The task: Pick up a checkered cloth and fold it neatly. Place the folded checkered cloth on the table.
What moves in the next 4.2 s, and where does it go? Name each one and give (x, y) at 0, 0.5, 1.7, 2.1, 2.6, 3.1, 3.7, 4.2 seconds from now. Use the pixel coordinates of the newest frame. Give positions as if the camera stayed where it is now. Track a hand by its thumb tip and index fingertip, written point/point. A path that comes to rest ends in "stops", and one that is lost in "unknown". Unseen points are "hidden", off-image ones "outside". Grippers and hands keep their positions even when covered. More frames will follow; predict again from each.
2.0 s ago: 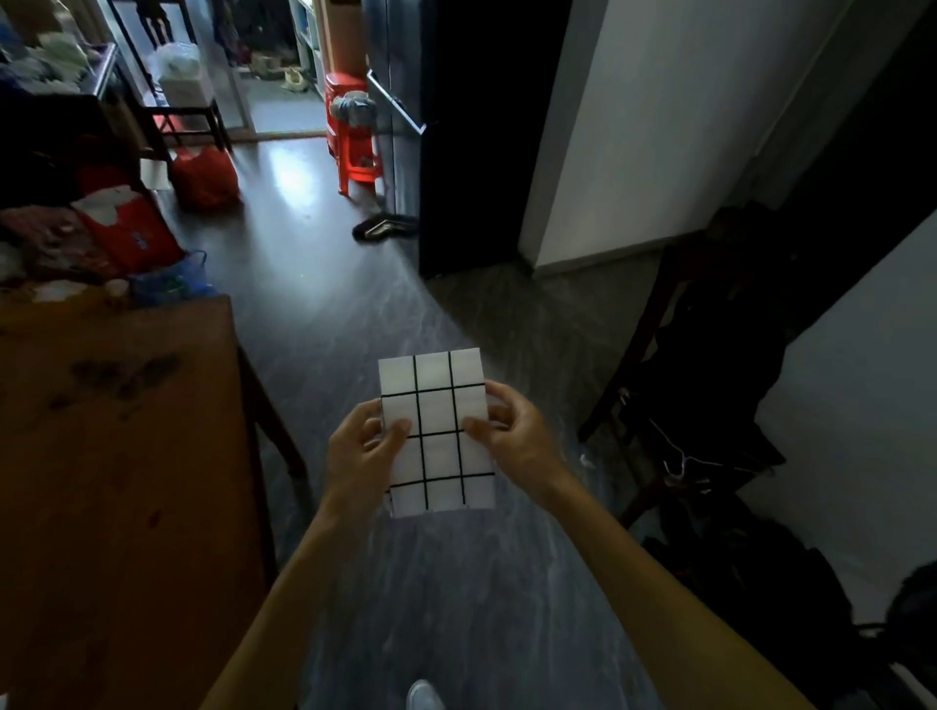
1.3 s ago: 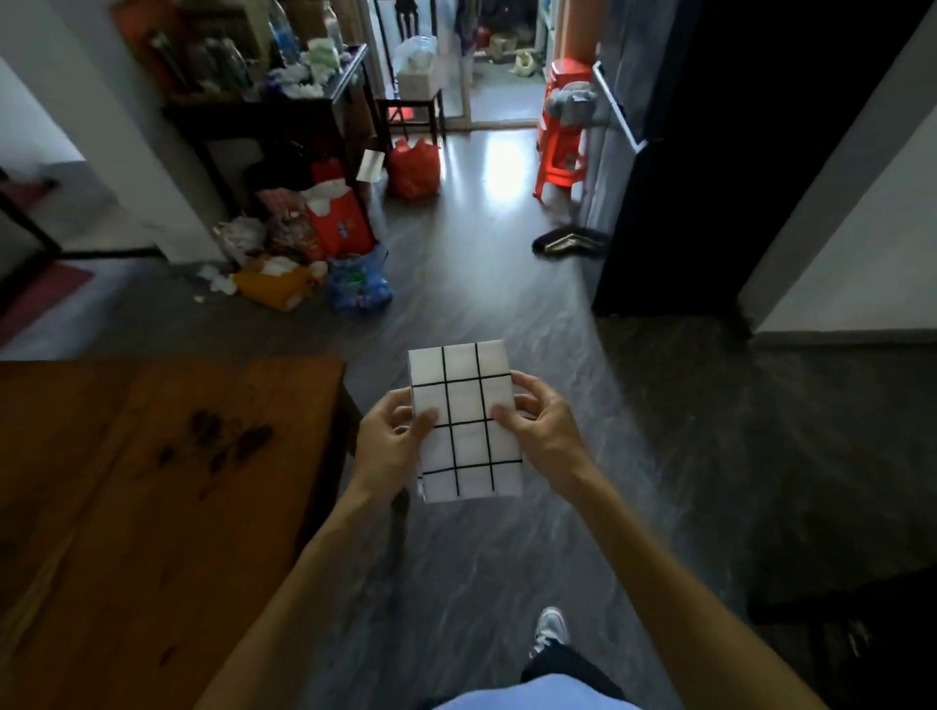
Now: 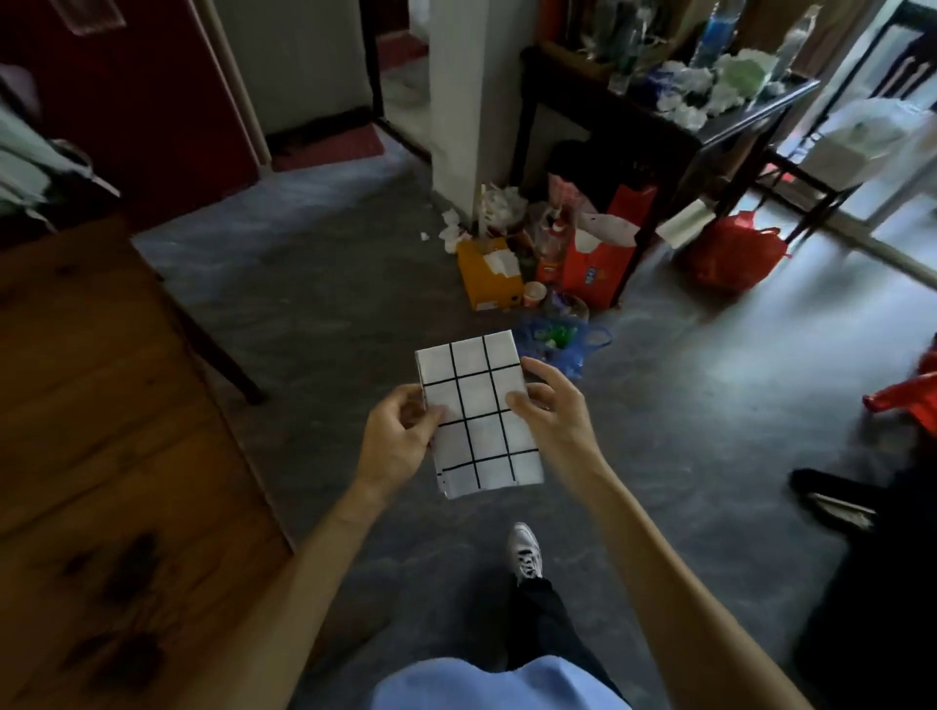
small folded white checkered cloth: (479, 414) (400, 326) (162, 530) stops
left hand: (445, 405)/(436, 392) (370, 323)/(360, 315) (124, 574)/(108, 586) (99, 583)/(84, 605) outside unknown
right hand: (507, 394)/(519, 359) (410, 304)/(397, 257) (141, 499)/(105, 497) (99, 494)/(66, 502) outside unknown

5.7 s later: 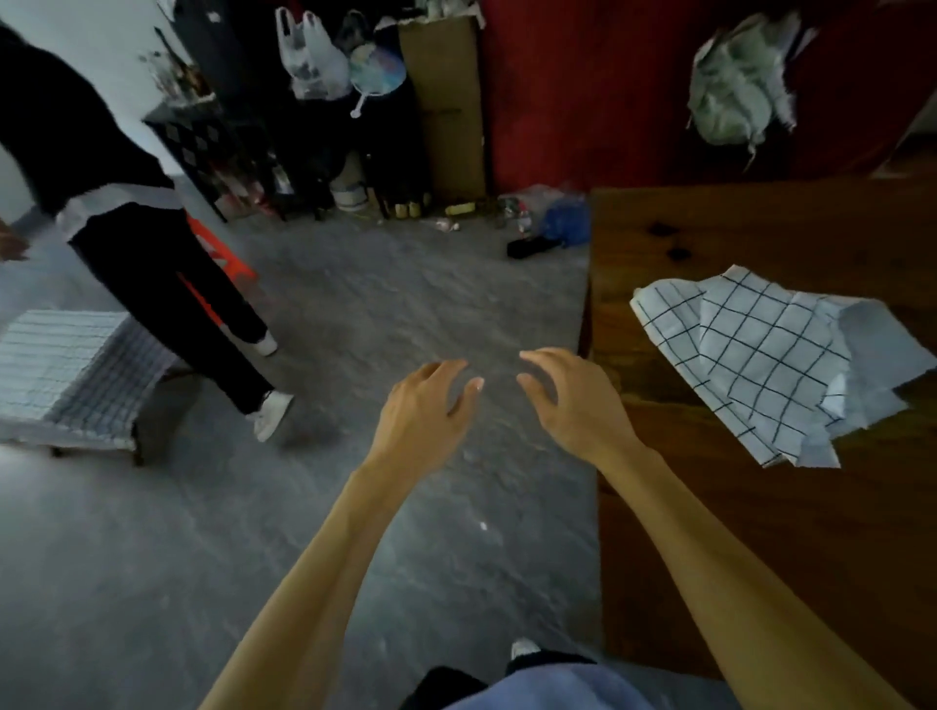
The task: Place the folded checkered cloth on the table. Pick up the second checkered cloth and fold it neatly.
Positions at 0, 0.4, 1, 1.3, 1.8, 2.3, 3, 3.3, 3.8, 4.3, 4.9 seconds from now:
white cloth with black checks: (769, 351) (769, 351) (769, 351) (769, 351) (767, 343) (748, 323) (778, 317) (765, 291) (742, 263) (763, 255) (927, 264)
left hand: (475, 380)/(462, 365) (530, 310)/(536, 296) (658, 281)/(674, 282) (700, 317)/(716, 313) (760, 286)/(769, 279) (756, 273)/(767, 273) (789, 223)/(799, 225) (835, 227)/(851, 225) (810, 179)/(862, 154) (843, 138)/(849, 148) outside
right hand: (521, 375)/(522, 353) (576, 330)/(590, 321) (651, 351)/(680, 335) (710, 358)/(737, 350) (752, 342)/(775, 337) (782, 292)/(796, 271) (857, 295)/(864, 300) (845, 214)/(858, 220) (830, 195)/(833, 194) (874, 279)/(868, 279) outside

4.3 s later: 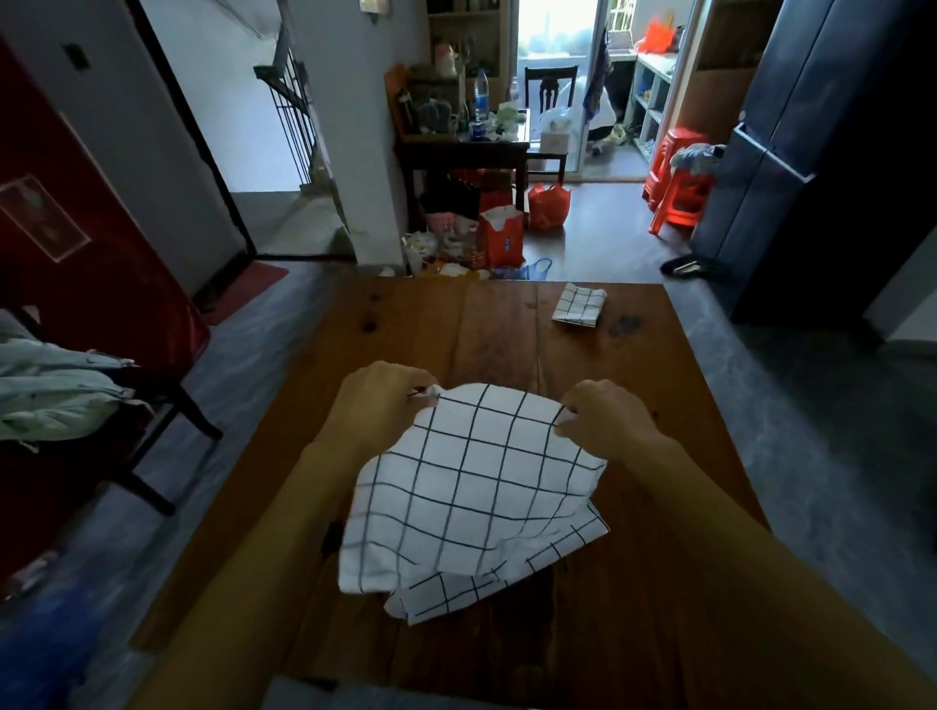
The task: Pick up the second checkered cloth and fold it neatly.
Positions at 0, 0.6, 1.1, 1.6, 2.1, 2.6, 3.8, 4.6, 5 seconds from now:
white cloth with black checks: (468, 476) (520, 378) (537, 383) (515, 509) (530, 570) (548, 555) (531, 526) stops
left hand: (432, 389)/(437, 388) (458, 254)/(458, 241) (456, 289)/(461, 276) (427, 518)/(437, 512) (440, 599)/(450, 578) (460, 496)/(467, 482) (500, 560)/(503, 521) (492, 565)/(479, 524) (497, 565)/(478, 523)
right hand: (559, 421)/(574, 427) (599, 250)/(614, 262) (615, 300)/(634, 297) (598, 539)/(617, 530) (604, 610)/(628, 590) (602, 523)/(626, 528) (523, 586)/(527, 553) (544, 580)/(562, 542) (544, 572)/(561, 536)

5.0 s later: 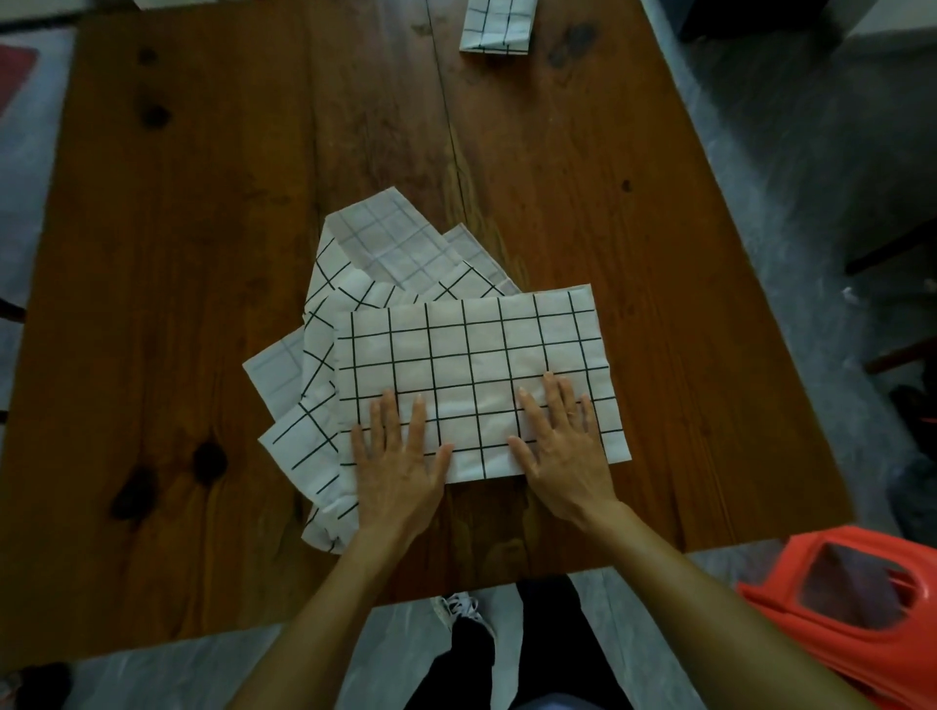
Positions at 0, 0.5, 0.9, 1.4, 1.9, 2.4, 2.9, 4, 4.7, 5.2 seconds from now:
white cloth with black checks: (476, 385) (476, 383) (473, 387) (471, 386) (472, 388) (472, 388) (472, 391) (475, 394) (480, 402) (631, 369)
left hand: (448, 443)/(411, 394) (449, 442)/(411, 395) (454, 440)/(423, 388) (417, 414)/(386, 371) (404, 413)/(380, 374) (410, 420)/(391, 385) (469, 470)/(460, 438) (466, 484)/(460, 480) (473, 460)/(468, 465) (504, 416)/(515, 445)
right hand: (509, 435)/(523, 383) (463, 434)/(458, 388) (563, 424)/(574, 378) (492, 409)/(504, 363) (500, 402)/(505, 359) (512, 404)/(517, 360) (518, 421)/(517, 385) (490, 476)/(492, 469) (498, 451)/(494, 442) (589, 377)/(569, 351)

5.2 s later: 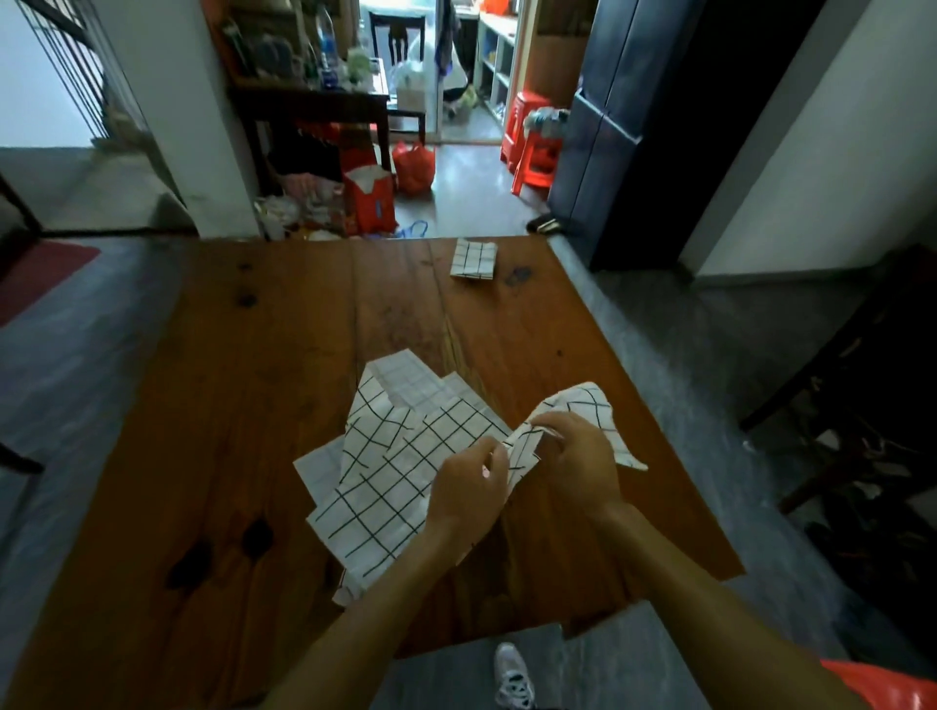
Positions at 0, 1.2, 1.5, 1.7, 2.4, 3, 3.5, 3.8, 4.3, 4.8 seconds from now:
white cloth with black checks: (564, 425) (592, 416) (610, 413) (615, 395) (580, 382) (567, 347) (577, 345) (580, 351) (583, 353) (595, 345)
left hand: (502, 444)/(507, 464) (512, 406)/(515, 407) (549, 368)/(538, 354) (611, 343)/(606, 330) (588, 317)/(589, 320) (542, 283)/(556, 279) (544, 287)/(552, 280) (558, 291)/(570, 282) (574, 313)/(581, 313) (541, 338)/(550, 337)
right hand: (543, 433)/(532, 419) (670, 386)/(664, 375) (646, 347)/(629, 340) (623, 338)/(606, 331) (601, 316)/(600, 315) (624, 312)/(625, 317) (634, 298)/(628, 308) (634, 308)/(639, 291) (613, 290)/(605, 289) (644, 268)/(634, 281)

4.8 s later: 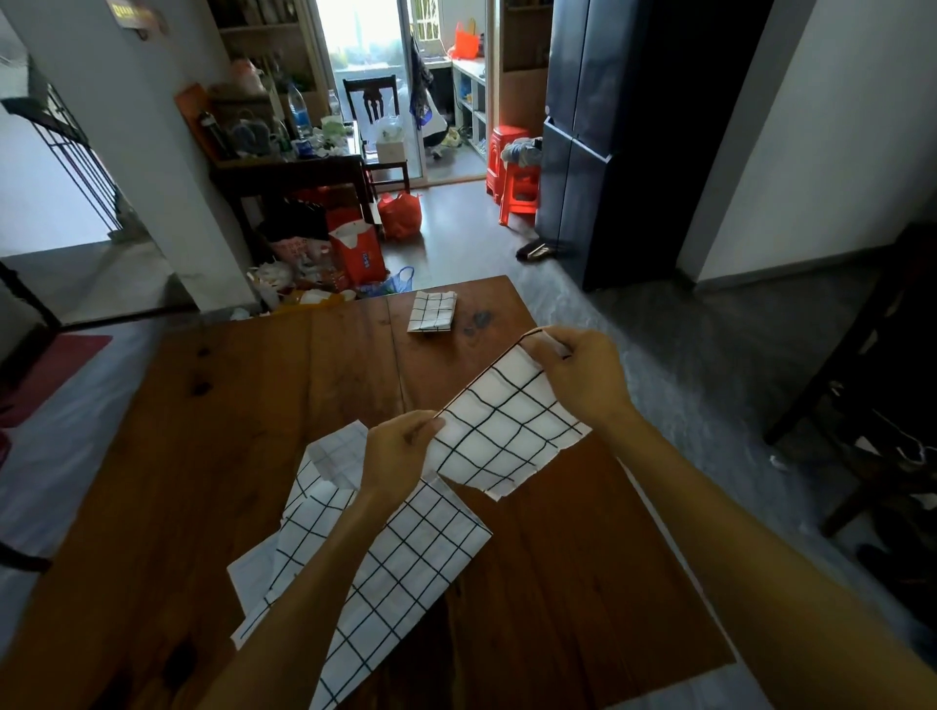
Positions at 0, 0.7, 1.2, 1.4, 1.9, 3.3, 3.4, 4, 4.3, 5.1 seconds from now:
white cloth with black checks: (502, 422) (488, 439) (491, 435) (493, 436) (496, 434) (495, 454) (498, 458) (509, 446) (506, 447) (488, 438)
left hand: (440, 422)/(449, 420) (491, 375)/(491, 379) (450, 391)/(454, 388) (440, 398)/(448, 396) (445, 406)/(446, 392) (450, 415)/(464, 411) (451, 413)/(468, 414) (479, 387)/(498, 370) (499, 394)/(505, 397) (472, 376)/(482, 377)
right hand: (533, 337)/(525, 352) (491, 368)/(487, 369) (518, 397)/(517, 391) (519, 395)/(522, 385) (528, 385)/(528, 378) (597, 461)/(543, 447) (589, 464)/(547, 461) (516, 409)/(517, 427) (512, 411)/(501, 409) (557, 442)/(553, 442)

